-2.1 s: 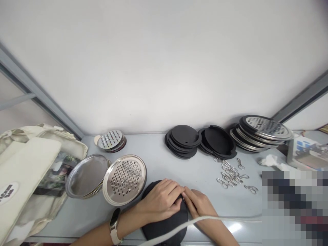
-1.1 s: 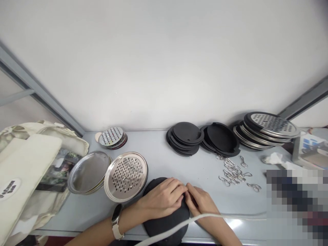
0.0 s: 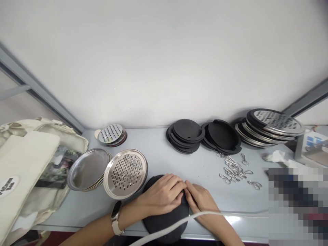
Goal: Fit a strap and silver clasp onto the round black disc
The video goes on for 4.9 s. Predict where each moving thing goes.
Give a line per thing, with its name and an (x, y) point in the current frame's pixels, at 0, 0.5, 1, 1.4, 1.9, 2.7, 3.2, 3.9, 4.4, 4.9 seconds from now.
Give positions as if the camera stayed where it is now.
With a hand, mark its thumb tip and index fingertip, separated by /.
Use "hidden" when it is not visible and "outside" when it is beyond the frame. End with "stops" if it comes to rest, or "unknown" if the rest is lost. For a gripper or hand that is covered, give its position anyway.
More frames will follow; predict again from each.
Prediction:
left hand: (181, 194)/(186, 189) (182, 193)/(186, 189) (179, 190)/(180, 189) (177, 188)/(181, 189) (177, 188)/(182, 189) (174, 184)/(176, 187) (181, 197)/(181, 190) (181, 194)/(181, 192) stops
right hand: (186, 190)/(183, 191) (185, 189)/(185, 193) (184, 188)/(185, 192) (187, 188)/(184, 188) (184, 188)/(184, 193) (183, 189)/(185, 197) (185, 192)/(187, 199) (185, 191)/(188, 201) (185, 193)/(187, 201) (188, 189)/(190, 199)

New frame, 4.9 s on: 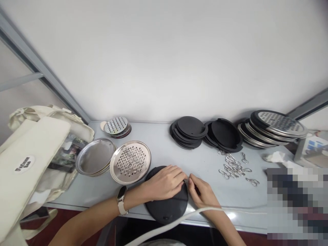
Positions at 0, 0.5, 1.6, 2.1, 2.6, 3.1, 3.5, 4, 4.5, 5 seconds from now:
right hand: (189, 181)/(191, 189) (187, 179)/(186, 185) (185, 182)/(183, 183) (185, 182)/(182, 183) (186, 180)/(180, 179) (185, 179)/(183, 185) (185, 179)/(183, 184) (186, 181)/(184, 183) (184, 181)/(184, 187) (185, 181)/(184, 187)

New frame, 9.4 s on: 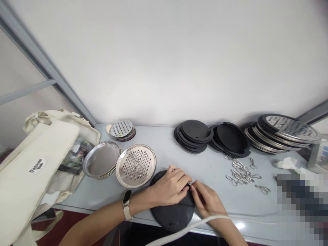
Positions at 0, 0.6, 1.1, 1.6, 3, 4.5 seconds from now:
right hand: (192, 188)/(193, 194) (192, 188)/(194, 195) (195, 188)/(198, 197) (191, 186)/(189, 188) (191, 187)/(192, 193) (192, 185)/(193, 191)

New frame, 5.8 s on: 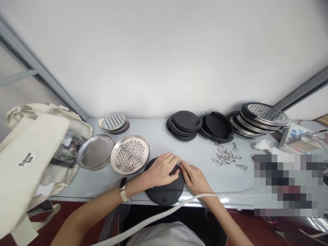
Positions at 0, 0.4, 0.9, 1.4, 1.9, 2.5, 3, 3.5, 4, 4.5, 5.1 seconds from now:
silver clasp: (179, 163) (179, 164) (178, 167) (177, 167) (179, 168) (179, 168) stops
left hand: (178, 169)/(179, 165) (177, 169)/(180, 168) (178, 174)/(177, 170) (177, 175)/(177, 170) (178, 174)/(175, 171) stops
right hand: (181, 168)/(179, 169) (182, 167)/(176, 166) (182, 172)/(181, 176) (180, 171)/(179, 175) (180, 171)/(182, 176) (180, 170)/(181, 175) (181, 172)/(183, 178) stops

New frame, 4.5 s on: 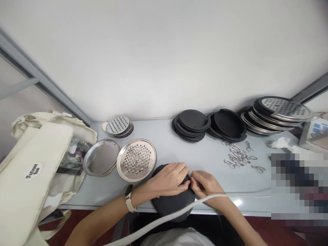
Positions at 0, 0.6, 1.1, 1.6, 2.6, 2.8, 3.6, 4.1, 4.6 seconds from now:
right hand: (192, 179)/(196, 187) (191, 179)/(194, 186) (191, 179)/(189, 181) (191, 179)/(188, 180) (192, 179)/(197, 187) (192, 180)/(197, 188) (191, 178)/(193, 185) (192, 179)/(195, 186) (193, 180)/(196, 187)

